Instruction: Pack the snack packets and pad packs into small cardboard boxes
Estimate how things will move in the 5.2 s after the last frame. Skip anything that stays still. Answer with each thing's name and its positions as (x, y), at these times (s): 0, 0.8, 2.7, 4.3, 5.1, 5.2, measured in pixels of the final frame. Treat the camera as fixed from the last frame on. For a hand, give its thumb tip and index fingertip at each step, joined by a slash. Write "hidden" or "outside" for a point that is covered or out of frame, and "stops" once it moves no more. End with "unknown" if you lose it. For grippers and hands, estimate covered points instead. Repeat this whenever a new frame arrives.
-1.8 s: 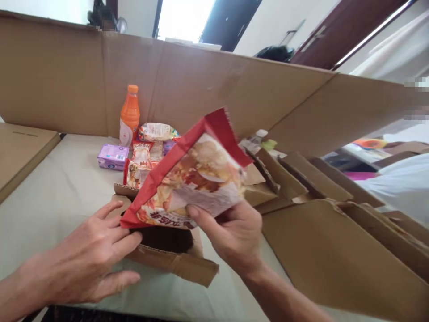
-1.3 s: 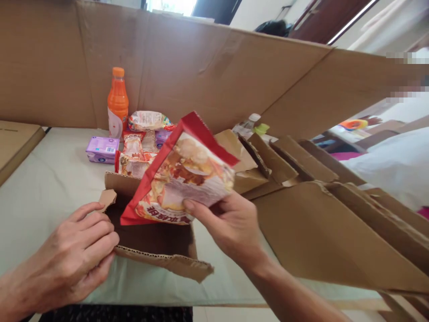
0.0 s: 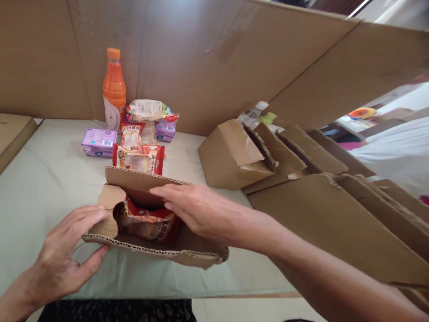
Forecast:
small cardboard box with notched flaps: (153, 222) (149, 223) outside hidden hidden (47, 103)
small cardboard box with clear tape: (233, 157) (233, 157) (233, 157) (214, 166) (155, 224) (151, 218)
left hand: (101, 238)/(107, 216) (103, 247)/(109, 243) outside (94, 193)/(92, 170) (127, 234)/(148, 236) (118, 236)/(136, 243)
right hand: (167, 205)/(148, 201) (203, 243)/(186, 240) outside (247, 156)/(244, 143) (221, 272)/(200, 263) (218, 242)/(181, 237)

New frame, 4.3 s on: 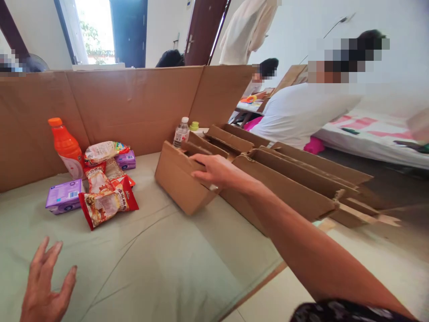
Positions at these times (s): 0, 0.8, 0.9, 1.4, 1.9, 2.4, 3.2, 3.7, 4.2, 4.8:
small cardboard box with clear tape: (186, 178) (155, 263) (148, 259) (153, 249) (167, 246) (173, 247) (164, 236) (161, 239) (162, 241) (167, 240)
red snack packet: (109, 202) (109, 202) (109, 202) (109, 202) (109, 202) (109, 202) (158, 125) (151, 243) stops
left hand: (73, 261)/(63, 239) (111, 301)/(129, 295) (102, 309)/(120, 310) (104, 301)/(121, 306) (113, 302)/(129, 302) (98, 297)/(102, 305) (121, 273)/(110, 289) (119, 279)/(115, 291) unknown
right hand: (194, 170)/(188, 160) (200, 301)/(189, 298) (182, 271)/(159, 278) (186, 253)/(186, 257) (192, 233)/(176, 216) (157, 190)/(153, 191) (170, 160)/(185, 172) (174, 232)/(174, 238) (218, 221)/(209, 221) (218, 218)/(208, 218)

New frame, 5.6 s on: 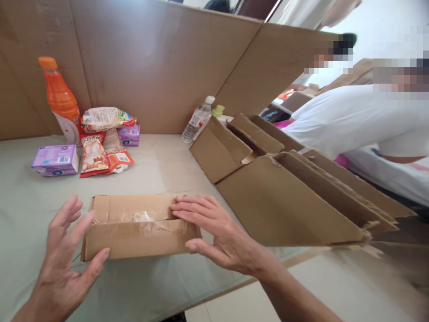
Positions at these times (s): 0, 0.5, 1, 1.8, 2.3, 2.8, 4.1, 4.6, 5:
small cardboard box with clear tape: (142, 227) (148, 228) (37, 265) outside hidden hidden outside stops
small cardboard box with wide flaps: (218, 148) (218, 148) (218, 148) (218, 148) (218, 148) (206, 156) (135, 233) (120, 223) (128, 234)
red and white snack packet: (94, 154) (94, 154) (94, 154) (94, 154) (94, 154) (94, 154) (94, 154) (92, 158) (84, 143)
left hand: (98, 243)/(95, 213) (91, 255)/(109, 232) outside outside unknown
right hand: (186, 245)/(169, 209) (189, 254)/(180, 215) (99, 249)/(72, 226) outside (147, 158)/(143, 147) (201, 162)/(198, 163) (145, 213)/(136, 205) (94, 161)/(99, 157) (104, 152)/(104, 157)

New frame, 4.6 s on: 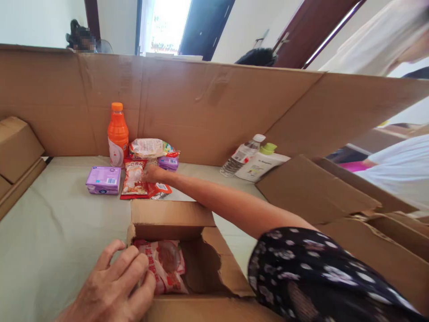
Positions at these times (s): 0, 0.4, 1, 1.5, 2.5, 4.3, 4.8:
small cardboard box with wide flaps: (184, 261) (186, 276) (186, 271) (187, 266) (191, 256) (38, 161) (41, 160)
red and white snack packet: (135, 178) (140, 166) (199, 225) (165, 265) (184, 250) hidden hidden
left hand: (137, 285)/(153, 279) (143, 309)/(147, 296) (126, 291)/(134, 288) (127, 288)/(133, 298) (136, 270)/(138, 239) (44, 168)/(44, 162) unknown
right hand: (138, 182)/(141, 178) (156, 177)/(155, 182) (219, 243)/(223, 262) (186, 258)/(185, 262) (253, 237)/(225, 210) (71, 219)/(66, 210) (285, 213)/(287, 195)

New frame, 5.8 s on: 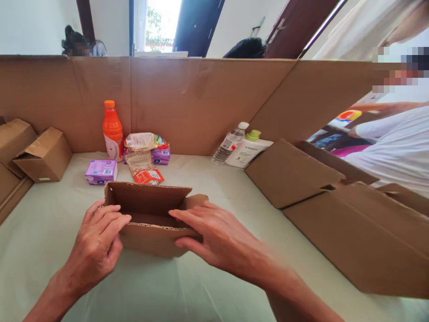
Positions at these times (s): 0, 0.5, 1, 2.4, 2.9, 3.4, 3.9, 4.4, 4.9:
plain brown cardboard box: (156, 219) (152, 210) (150, 206) (150, 215) (154, 213) (155, 204) (155, 210) (180, 212) (133, 231)
white multicolored snack packet: (145, 141) (145, 141) (141, 131) (152, 205) (152, 205) (152, 205) hidden hidden hidden
left hand: (114, 227)/(130, 220) (115, 225)/(127, 221) (111, 227)/(127, 223) (107, 229)/(106, 209) (116, 220)/(112, 197) (123, 209)/(122, 184) (118, 218)/(130, 201) (143, 227)/(152, 205) (93, 270)/(101, 240)
right hand: (176, 239)/(169, 221) (179, 160)/(174, 158) (153, 128)/(151, 132) (207, 211)/(195, 201) (189, 226)/(193, 192) (189, 214)/(202, 168) (192, 240)/(181, 203) (214, 228)/(204, 201) (172, 240)/(156, 214)

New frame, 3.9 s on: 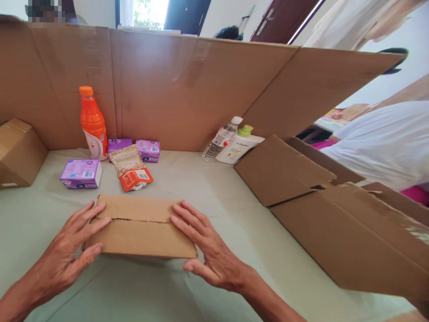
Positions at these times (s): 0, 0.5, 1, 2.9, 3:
plain brown cardboard box: (141, 228) (170, 227) (113, 257) hidden hidden
long brown cardboard box: (352, 240) (352, 240) (352, 240) (420, 267) (407, 272)
left hand: (95, 241)/(110, 218) (126, 248)/(137, 222) (60, 318)/(69, 278) unknown
right hand: (184, 265)/(172, 218) (208, 244)/(197, 211) (160, 262)/(142, 232) (380, 228)/(381, 240) (370, 251)/(352, 246)

